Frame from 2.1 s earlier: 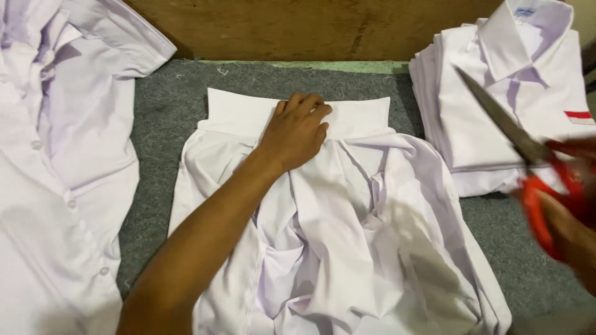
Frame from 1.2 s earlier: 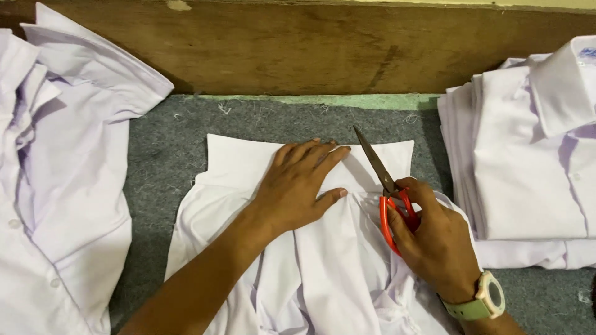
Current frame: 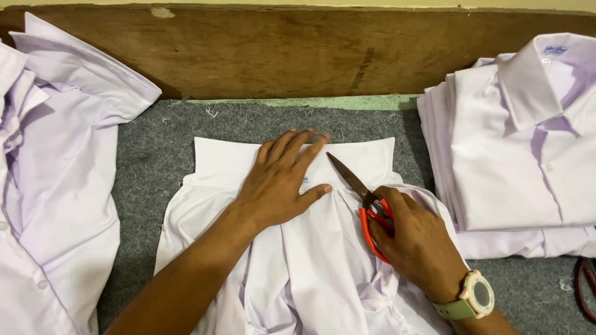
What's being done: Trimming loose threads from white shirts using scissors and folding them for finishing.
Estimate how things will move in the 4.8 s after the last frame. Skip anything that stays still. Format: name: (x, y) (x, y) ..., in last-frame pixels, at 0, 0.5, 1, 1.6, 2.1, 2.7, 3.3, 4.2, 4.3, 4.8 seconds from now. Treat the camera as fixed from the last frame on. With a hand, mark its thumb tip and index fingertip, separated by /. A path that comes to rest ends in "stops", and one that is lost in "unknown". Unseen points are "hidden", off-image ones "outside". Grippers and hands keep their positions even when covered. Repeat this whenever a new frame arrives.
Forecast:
red-handled scissors: (368, 198) (368, 196) (370, 196) (385, 188) (430, 204) (368, 194) (359, 193) stops
white collared shirt: (303, 246) (303, 246) (303, 246) (303, 249) (304, 278) (312, 294) stops
left hand: (329, 185)/(324, 138) (316, 170)/(319, 140) (327, 150)/(329, 143) (312, 161)/(310, 132) (307, 207)/(322, 185) (317, 278)/(314, 223) (262, 205)/(264, 193) (252, 192)/(257, 191) (258, 200)/(264, 195) (249, 181)/(251, 183)
right hand: (369, 219)/(375, 196) (367, 216)/(375, 194) (369, 217)/(377, 193) (383, 211)/(398, 183) (418, 226)/(452, 202) (365, 214)/(378, 186) (364, 217)/(374, 190) (363, 220)/(371, 191) stops

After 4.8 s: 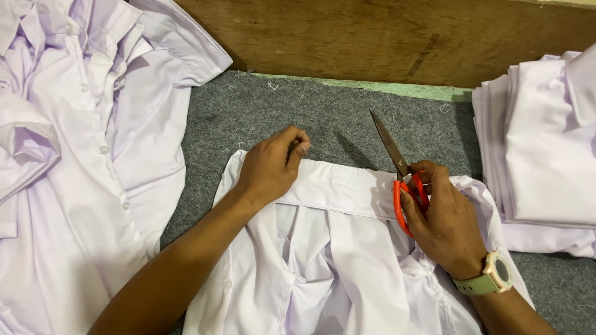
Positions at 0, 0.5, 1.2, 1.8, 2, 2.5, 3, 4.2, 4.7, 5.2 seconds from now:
red-handled scissors: (402, 170) (402, 170) (380, 199) (360, 216) (359, 216) (512, 237) (475, 280) (493, 279) (473, 272) (475, 270)
left hand: (305, 145)/(305, 147) (239, 120)/(245, 110) (320, 173)/(332, 149) (329, 185)/(338, 151) (330, 184)/(338, 150) (424, 195)/(439, 189) (442, 202)/(446, 201) (438, 201)/(443, 201) (443, 197)/(436, 199) (442, 197)/(438, 198)
right hand: (406, 195)/(416, 171) (406, 197)/(415, 172) (389, 221)/(391, 196) (369, 236)/(363, 206) (365, 234)/(362, 206) (509, 274)/(516, 239) (469, 309)/(486, 277) (483, 306)/(502, 278) (466, 295)/(480, 270) (470, 297)/(483, 271)

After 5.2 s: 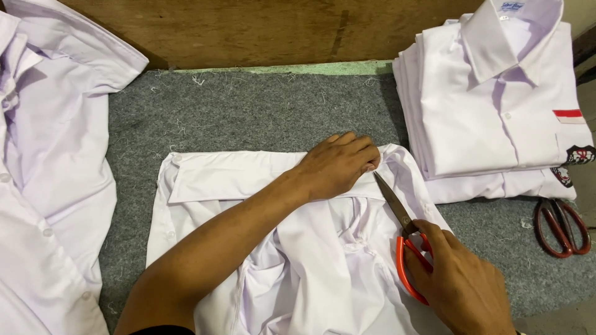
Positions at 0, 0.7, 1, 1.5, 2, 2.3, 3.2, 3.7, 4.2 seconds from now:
red-handled scissors: (408, 227) (404, 218) (402, 218) (416, 218) (293, 149) (276, 171) (277, 169) (301, 150) (325, 132)
white collared shirt: (293, 249) (293, 249) (293, 249) (293, 249) (293, 249) (293, 249) (293, 249) (293, 236) (293, 231)
left hand: (372, 166)/(370, 168) (372, 166)/(368, 169) (372, 165)/(368, 169) (355, 129)/(358, 137) (173, 105)/(150, 72) (166, 140)/(174, 129) (173, 161)/(182, 139) (183, 166)/(189, 147) (236, 194)/(233, 159)
right hand: (405, 253)/(416, 227) (399, 241)/(410, 217) (398, 241)/(410, 216) (413, 244)/(423, 218) (304, 176)/(301, 149) (286, 188)/(277, 163) (289, 191)/(281, 164) (304, 173)/(308, 141) (317, 153)/(328, 122)

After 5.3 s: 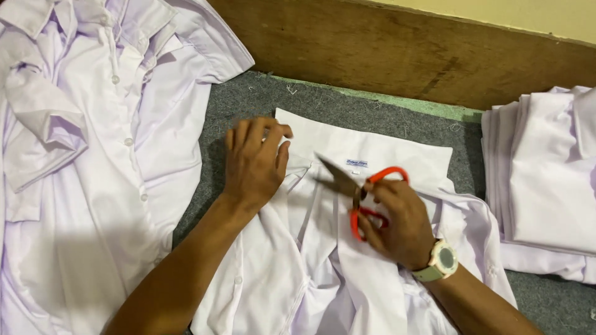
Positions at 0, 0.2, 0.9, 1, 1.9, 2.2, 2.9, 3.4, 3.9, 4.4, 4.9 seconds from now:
red-handled scissors: (359, 193) (360, 173) (357, 176) (357, 177) (356, 180) (357, 179) (354, 183) (347, 230) (348, 223) stops
white collared shirt: (349, 244) (349, 239) (347, 224) stops
left hand: (285, 142)/(286, 136) (293, 158)/(295, 147) (288, 164)/(281, 118) (288, 163)/(280, 116) (267, 143)/(270, 128) (272, 145)/(269, 123) (274, 143)/(280, 123) (385, 144)/(386, 141) (386, 138)/(387, 140) (385, 141)/(386, 143) (384, 132)/(382, 138)
right hand: (364, 209)/(373, 190) (370, 195)/(370, 171) (365, 197)/(363, 170) (365, 197)/(364, 171) (367, 202)/(365, 174) (365, 200)/(364, 172) (365, 204)/(365, 176) (363, 245)/(357, 215) (362, 238)/(358, 212) stops

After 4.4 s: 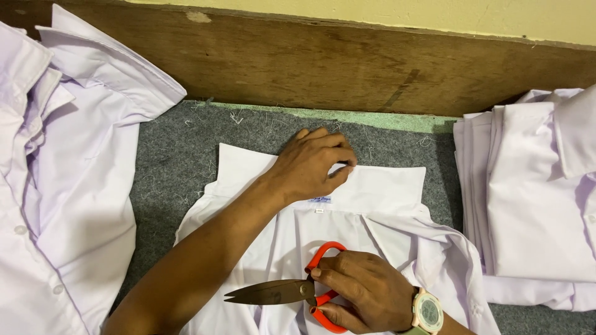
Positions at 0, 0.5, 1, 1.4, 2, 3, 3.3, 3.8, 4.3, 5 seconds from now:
red-handled scissors: (306, 290) (306, 289) (305, 288) (307, 289) (306, 289) (286, 206) (289, 207) stops
white collared shirt: (321, 257) (321, 257) (321, 257) (321, 257) (321, 257) (310, 254) stops
left hand: (348, 169)/(350, 170) (346, 159)/(345, 165) (352, 169)/(351, 168) (331, 147)/(341, 150) (303, 111)/(310, 95) (213, 189)/(204, 183) (216, 194)/(222, 184) (216, 192)/(225, 178) stops
right hand: (324, 307)/(316, 273) (323, 306)/(315, 273) (322, 304)/(314, 270) (323, 306)/(317, 271) (324, 304)/(315, 270) (302, 225)/(298, 199) stops

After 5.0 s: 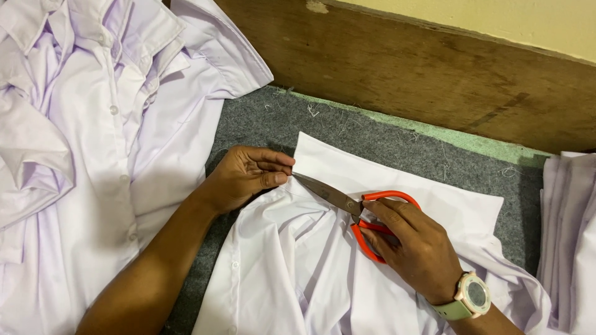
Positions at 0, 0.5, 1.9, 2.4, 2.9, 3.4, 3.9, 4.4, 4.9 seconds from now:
red-handled scissors: (355, 208) (353, 208) (353, 209) (364, 206) (442, 170) (372, 215) (377, 205) (362, 208) (357, 209)
left hand: (286, 180)/(293, 165) (285, 181)/(293, 165) (286, 184)/(292, 167) (286, 183)/(292, 166) (283, 185)/(295, 161) (283, 184)/(296, 155) (289, 181)/(299, 149) (289, 180)/(295, 135) (288, 183)/(298, 162)
right hand: (365, 230)/(369, 205) (367, 230)/(370, 205) (363, 231)/(368, 207) (372, 229)/(380, 201) (439, 189)/(441, 175) (377, 243)/(391, 209) (375, 232)/(392, 198) (370, 233)/(375, 206) (367, 236)/(371, 206)

